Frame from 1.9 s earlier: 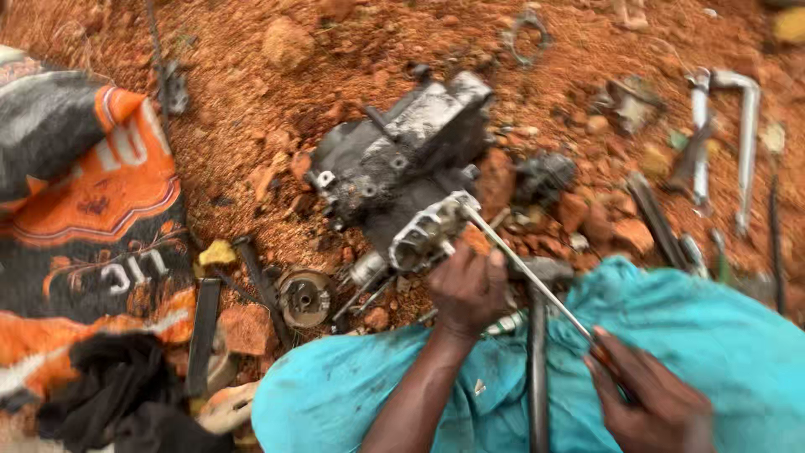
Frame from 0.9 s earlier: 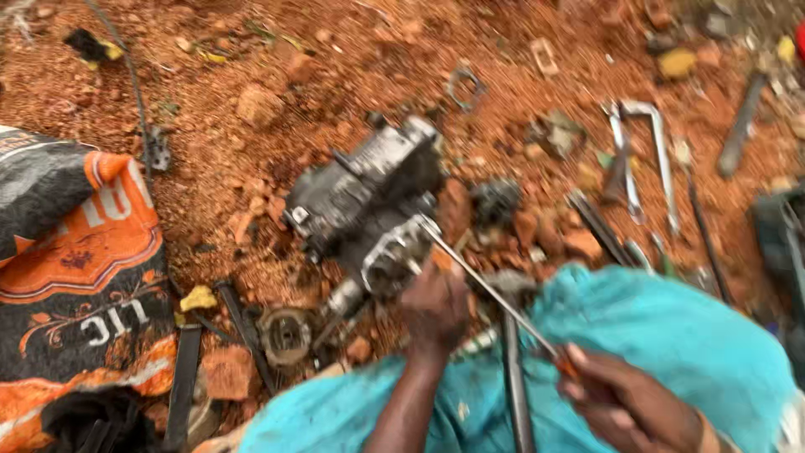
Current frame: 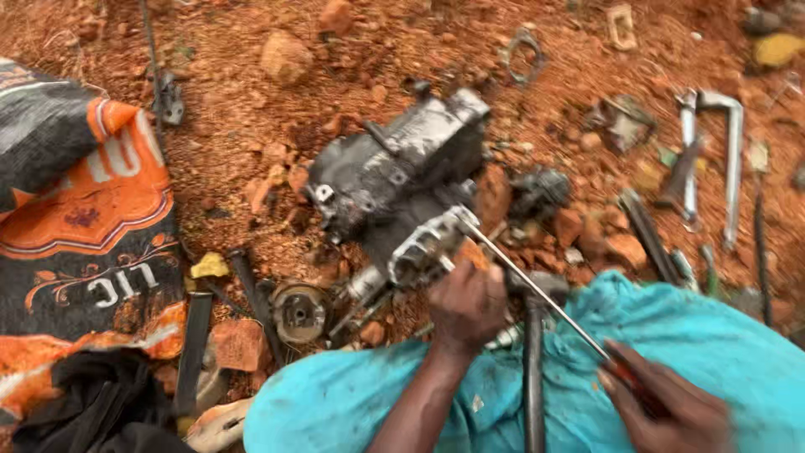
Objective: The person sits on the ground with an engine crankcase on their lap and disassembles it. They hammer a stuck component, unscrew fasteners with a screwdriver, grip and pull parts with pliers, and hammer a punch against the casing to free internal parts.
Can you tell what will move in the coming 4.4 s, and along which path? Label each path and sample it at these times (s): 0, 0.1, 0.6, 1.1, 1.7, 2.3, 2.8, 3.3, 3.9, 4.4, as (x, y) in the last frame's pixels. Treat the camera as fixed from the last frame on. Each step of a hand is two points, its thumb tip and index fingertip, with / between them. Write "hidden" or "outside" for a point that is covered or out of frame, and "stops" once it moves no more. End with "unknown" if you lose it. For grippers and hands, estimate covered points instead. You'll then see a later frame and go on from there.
long screwdriver with red handle: (579, 330) (567, 324) (584, 353) (583, 334) (579, 333) (561, 320) (569, 319) (573, 314) (565, 318) (589, 333)
left hand: (496, 267)/(486, 289) (494, 271)/(486, 279) (501, 268)/(491, 291) (495, 262)/(488, 284) (495, 264)/(489, 277) (488, 259)/(494, 269) (488, 259)/(484, 276) (491, 265)/(486, 275) (493, 261)/(489, 269) (502, 265)/(499, 270)
right hand: (607, 390)/(617, 353) (600, 386)/(612, 347) (616, 382)/(605, 372) (655, 359)/(618, 358) (645, 373)/(612, 363) (627, 351)/(606, 350) (641, 361)/(616, 341) (641, 364)/(631, 334) (602, 367)/(607, 334) (627, 366)/(623, 357)

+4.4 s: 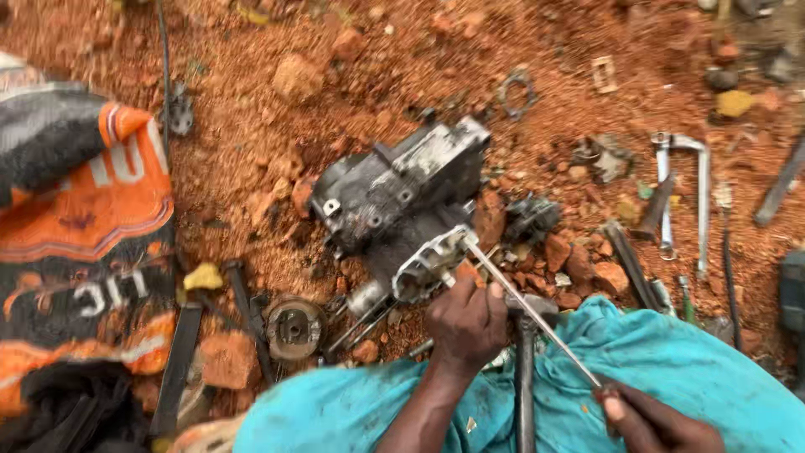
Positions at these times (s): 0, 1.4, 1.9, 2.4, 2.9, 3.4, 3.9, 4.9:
long screwdriver with red handle: (572, 357) (560, 350) (566, 340) (567, 342) (576, 351) (574, 329) (577, 333) (573, 336)
left hand: (495, 287)/(491, 292) (485, 281)/(477, 295) (488, 275)/(479, 283) (540, 311)/(548, 281) (540, 297)/(521, 301) (515, 282)/(505, 284) stops
right hand: (609, 389)/(604, 381) (599, 407)/(594, 368) (601, 406)/(605, 361) (634, 392)/(602, 361) (628, 401)/(621, 372) (637, 387)/(602, 374) (645, 386)/(611, 367) (611, 385)/(609, 344)

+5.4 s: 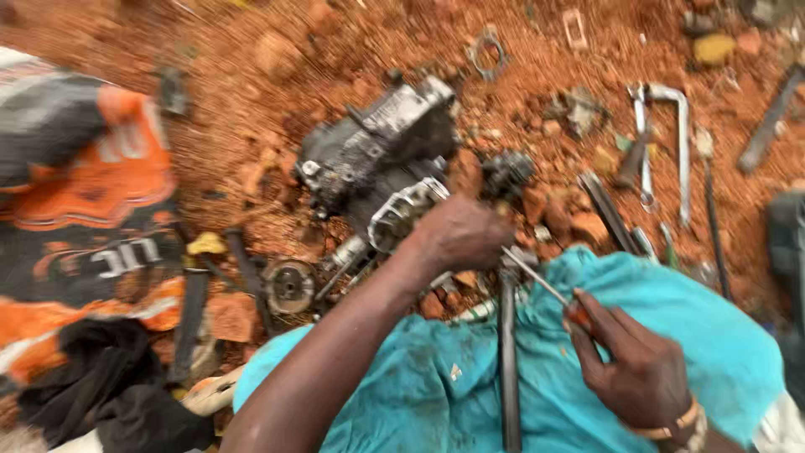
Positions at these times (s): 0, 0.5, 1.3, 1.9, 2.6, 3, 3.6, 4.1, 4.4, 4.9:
long screwdriver with red handle: (541, 281) (552, 282) (549, 272) (550, 279) (559, 283) (543, 267) (547, 279) (550, 274) (539, 307) (442, 264)
left hand: (489, 248)/(488, 244) (504, 243)/(498, 241) (495, 233)/(486, 234) (497, 245)/(495, 246) (505, 238)/(494, 242) (492, 223)/(483, 236) (499, 248)/(494, 243) (498, 230)/(498, 226) (531, 309)/(539, 303) (429, 286)/(428, 276)
right hand: (568, 331)/(577, 293) (591, 340)/(595, 301) (591, 327)/(588, 300) (613, 314)/(585, 306) (603, 322)/(597, 312) (600, 300)/(574, 298) (601, 313)/(574, 311) (617, 327)/(603, 301) (594, 369)/(586, 340) (638, 400)/(650, 376)

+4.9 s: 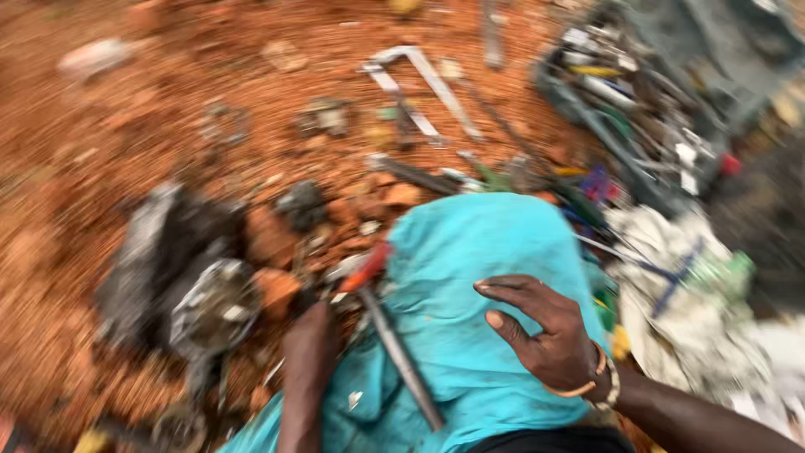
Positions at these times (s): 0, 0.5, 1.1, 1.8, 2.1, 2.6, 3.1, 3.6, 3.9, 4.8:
long screwdriver with red handle: (342, 292) (298, 309) (308, 307) (329, 289) (326, 290) (301, 314) stops
pliers with yellow handles: hidden (558, 182) (570, 166) (584, 149) (516, 192) (359, 290) (302, 269) (296, 264) (299, 256) (309, 245)
left hand: (334, 321)/(330, 313) (298, 310)/(290, 302) (310, 313)/(297, 305) (341, 293)/(327, 283) (355, 286)/(339, 273) (328, 272)/(367, 263) (291, 265)/(331, 249) (292, 260)/(330, 241) (298, 260)/(336, 236) (298, 246)/(316, 227)
right hand: (487, 315)/(484, 290) (594, 263)/(594, 260) (559, 186)/(536, 159) (573, 195)/(568, 161) (548, 154)/(557, 126) (403, 293)/(383, 285) (335, 264)/(325, 266) (332, 250)/(327, 268) (336, 267)/(327, 245) (350, 235)/(351, 206)

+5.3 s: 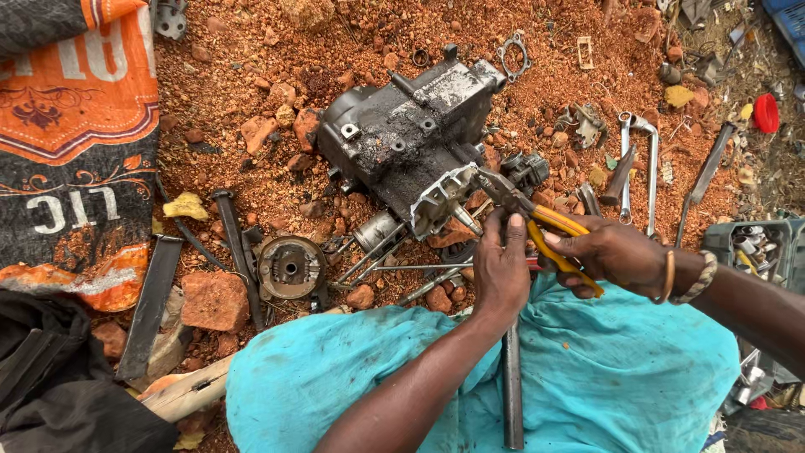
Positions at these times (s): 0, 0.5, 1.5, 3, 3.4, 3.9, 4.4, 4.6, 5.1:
pliers with yellow handles: (531, 220) (538, 205) (530, 226) stops
right hand: (548, 238)/(540, 247) (550, 226)/(545, 187) (552, 233)/(534, 245) (542, 239)/(542, 218) (546, 233)/(537, 229) (543, 243)/(542, 205) (543, 251)/(532, 235) (541, 240)/(533, 220) (541, 243)/(535, 208)

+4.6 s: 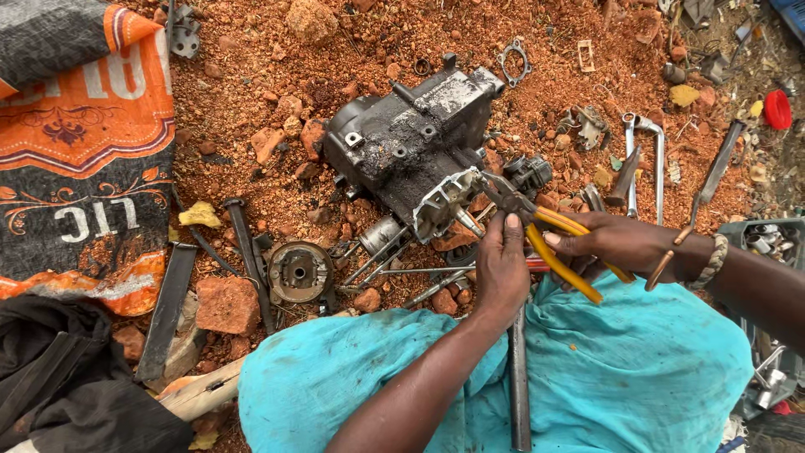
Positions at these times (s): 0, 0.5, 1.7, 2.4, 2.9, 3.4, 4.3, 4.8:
pliers with yellow handles: (536, 224) (536, 223) (540, 220) (538, 211) (545, 201) (544, 198) (534, 219) (532, 217)
left hand: (513, 214)/(530, 218) (513, 217)/(527, 215) (519, 230)/(527, 230) (516, 248)/(517, 234) (522, 243)/(523, 230) (523, 245)/(522, 232) (522, 249)/(518, 236) (521, 250)/(516, 237)
right hand: (545, 240)/(537, 221) (545, 243)/(539, 209) (544, 241)/(544, 204) (546, 240)/(543, 191) (557, 231)/(558, 182) (559, 230)/(559, 179) (539, 248)/(535, 204) (532, 244)/(529, 201)

